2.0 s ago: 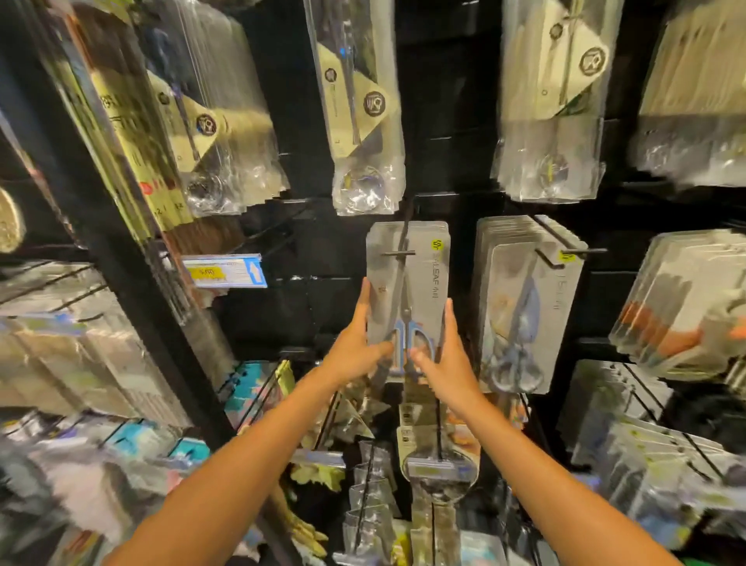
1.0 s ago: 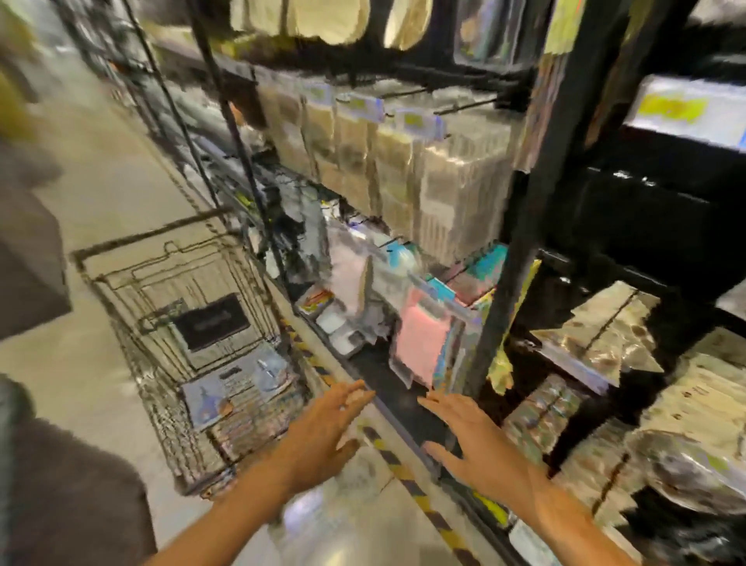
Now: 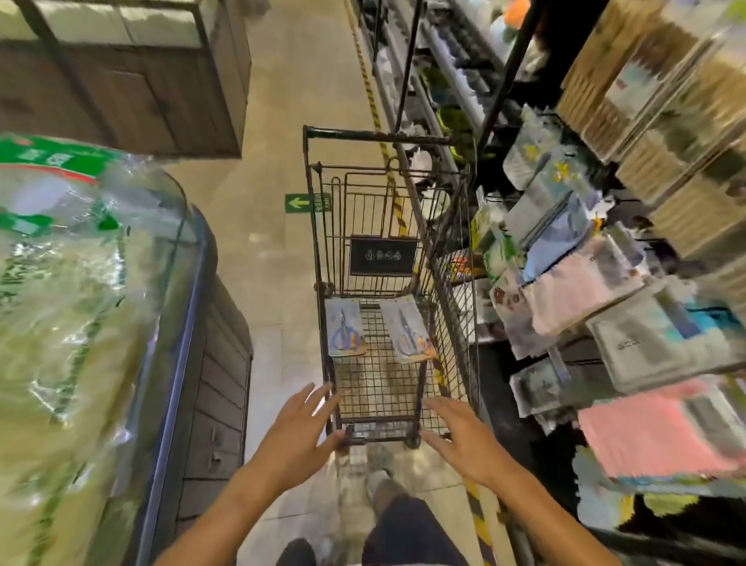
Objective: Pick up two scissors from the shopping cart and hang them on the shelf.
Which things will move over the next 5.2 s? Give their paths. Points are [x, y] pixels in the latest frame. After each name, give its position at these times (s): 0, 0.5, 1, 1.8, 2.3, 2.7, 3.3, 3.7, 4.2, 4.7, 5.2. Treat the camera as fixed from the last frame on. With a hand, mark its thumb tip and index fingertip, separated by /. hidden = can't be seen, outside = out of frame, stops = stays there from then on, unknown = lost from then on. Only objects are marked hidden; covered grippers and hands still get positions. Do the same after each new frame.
packaged blue-handled scissors: [407, 328] [407, 328] [407, 328] [405, 327] [401, 342] [379, 330] [366, 328] [364, 323] [369, 279] [383, 252] [624, 398]
packaged blue-handled scissors: hidden hidden hidden hidden [398, 291] [398, 291] [403, 317] [399, 319] [420, 282] [479, 298] outside
left hand: [346, 430]/[340, 388] [382, 344]/[371, 322] [383, 344]/[371, 345] [376, 347]/[370, 335] [382, 339]/[378, 320] [376, 333]/[366, 307] [365, 331]/[358, 305] [365, 326]/[354, 299] [366, 282]/[352, 247] [374, 256]/[366, 198] [613, 445]/[642, 326]
right hand: [421, 432]/[423, 400] [425, 344]/[426, 330] [411, 358]/[415, 352] [401, 334]/[419, 319] [407, 343]/[413, 331] [393, 338]/[401, 323] [402, 339]/[421, 316] [401, 334]/[416, 317] [427, 304]/[445, 283] [486, 334]/[534, 303] outside

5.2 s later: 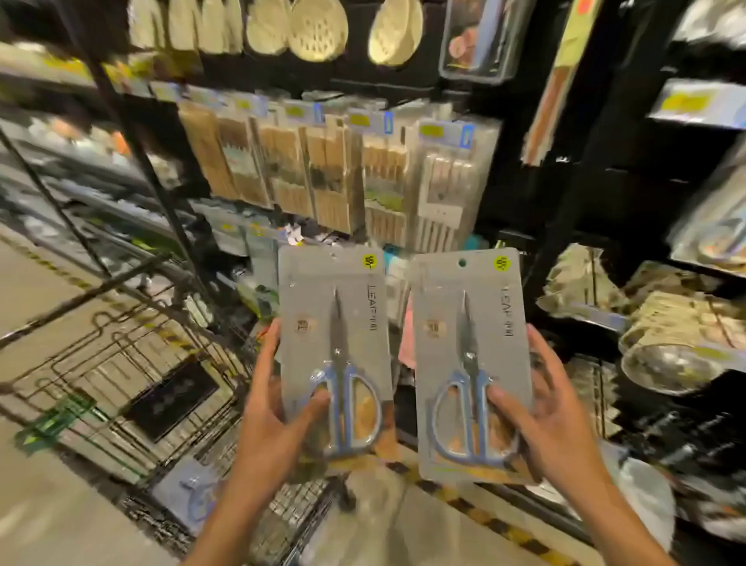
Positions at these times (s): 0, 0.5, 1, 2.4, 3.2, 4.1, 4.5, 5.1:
packaged blue-handled scissors: [336, 356] [681, 370] outside outside outside outside outside outside
packaged blue-handled scissors: [471, 364] outside outside outside outside outside outside hidden
left hand: [335, 393]/[284, 320] [658, 403]/[620, 298] outside/[742, 202] outside outside outside outside outside
right hand: [500, 389]/[533, 326] outside outside outside outside outside outside outside

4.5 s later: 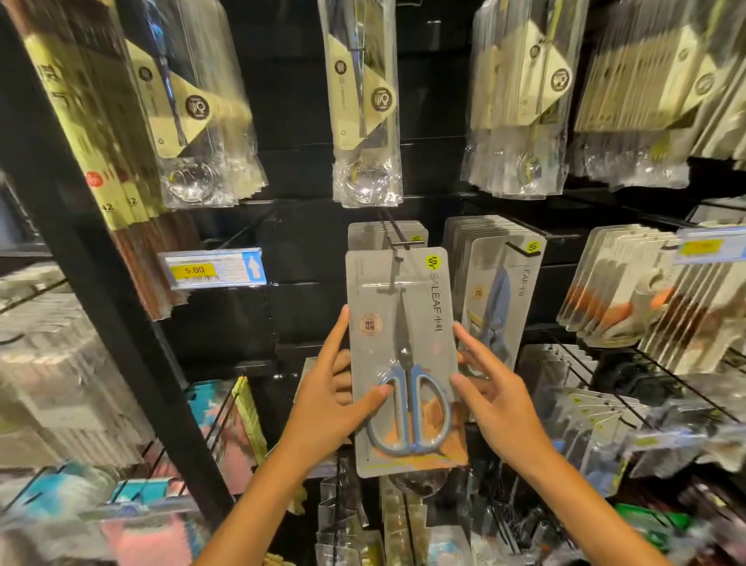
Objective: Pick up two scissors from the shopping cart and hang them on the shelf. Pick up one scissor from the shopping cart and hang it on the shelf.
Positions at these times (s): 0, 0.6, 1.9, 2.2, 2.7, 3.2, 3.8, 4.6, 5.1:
packaged blue-handled scissors: [404, 359] [396, 301] hidden hidden hidden hidden hidden hidden hidden
left hand: [389, 388]/[346, 310] [388, 332]/[350, 278] unknown
right hand: [455, 380]/[456, 329] [404, 340]/[437, 286] outside unknown

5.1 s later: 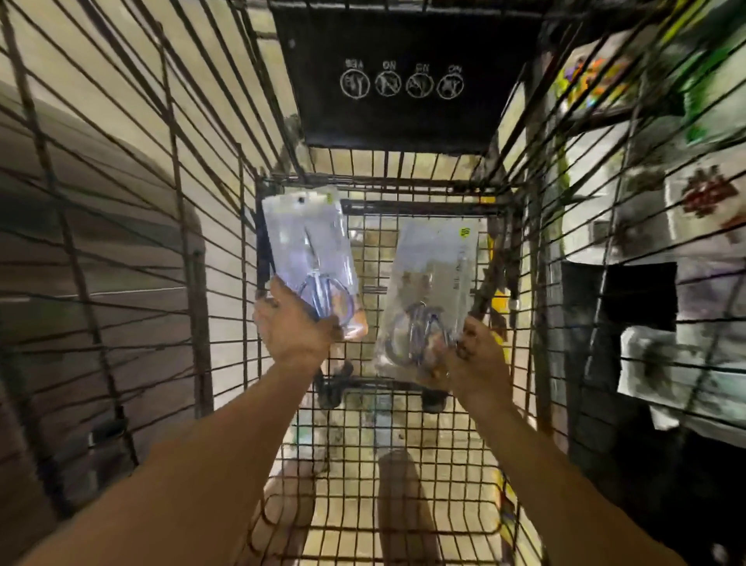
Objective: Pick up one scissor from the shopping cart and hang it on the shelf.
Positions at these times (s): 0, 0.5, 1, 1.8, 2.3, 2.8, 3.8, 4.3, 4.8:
packaged wide-handled blue scissors: [428, 301] [426, 326] [548, 554] hidden hidden hidden hidden hidden hidden
packaged wide-handled blue scissors: [315, 264] [321, 269] [271, 348] hidden hidden hidden hidden hidden hidden
left hand: [336, 319]/[276, 284] [342, 329]/[294, 261] [235, 517]/[165, 328] unknown
right hand: [432, 337]/[447, 316] [438, 363]/[444, 337] outside unknown

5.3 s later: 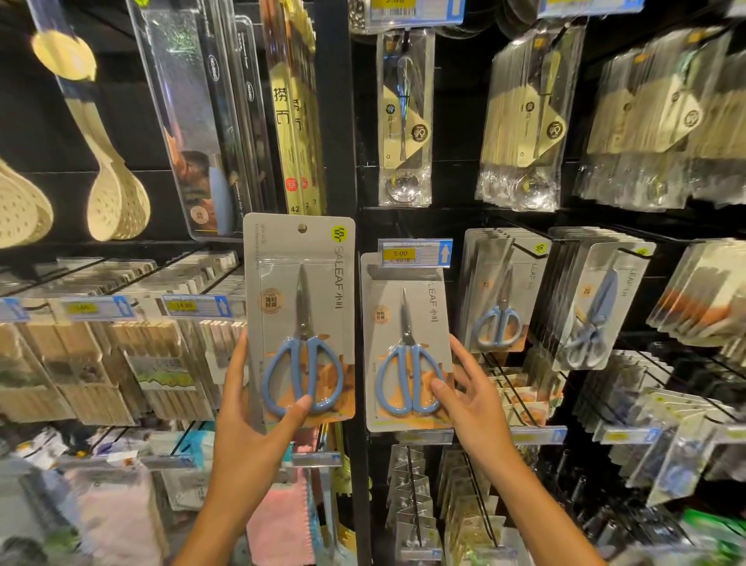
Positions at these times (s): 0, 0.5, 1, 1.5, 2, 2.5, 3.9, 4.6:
packaged wide-handled blue scissors: [407, 343] [416, 345] [411, 344] [413, 337] [415, 334] [410, 311] hidden [404, 228]
packaged wide-handled blue scissors: [301, 320] [301, 322] [308, 320] [320, 317] [321, 311] [331, 294] [374, 313] [421, 379]
left hand: [312, 398]/[247, 326] [312, 403]/[250, 330] [319, 400]/[255, 327] [328, 394]/[267, 323] [331, 387]/[270, 318] [340, 371]/[282, 302] [374, 397]/[319, 326] [367, 283]/[343, 233]
right hand: [435, 384]/[447, 340] [442, 390]/[456, 347] [434, 384]/[450, 343] [434, 373]/[455, 329] [437, 370]/[453, 328] [427, 340]/[444, 307] [420, 361]/[415, 329] [459, 408]/[455, 385]

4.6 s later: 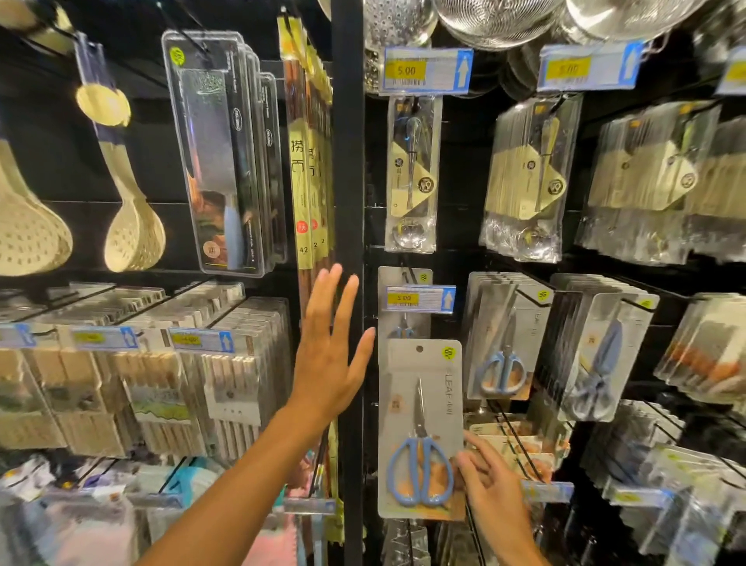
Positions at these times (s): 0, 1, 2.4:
packaged wide-handled blue scissors: [421, 428] [409, 361] [406, 320]
right hand: [460, 459]/[455, 435] [444, 385]/[439, 367] [427, 407]/[434, 394]

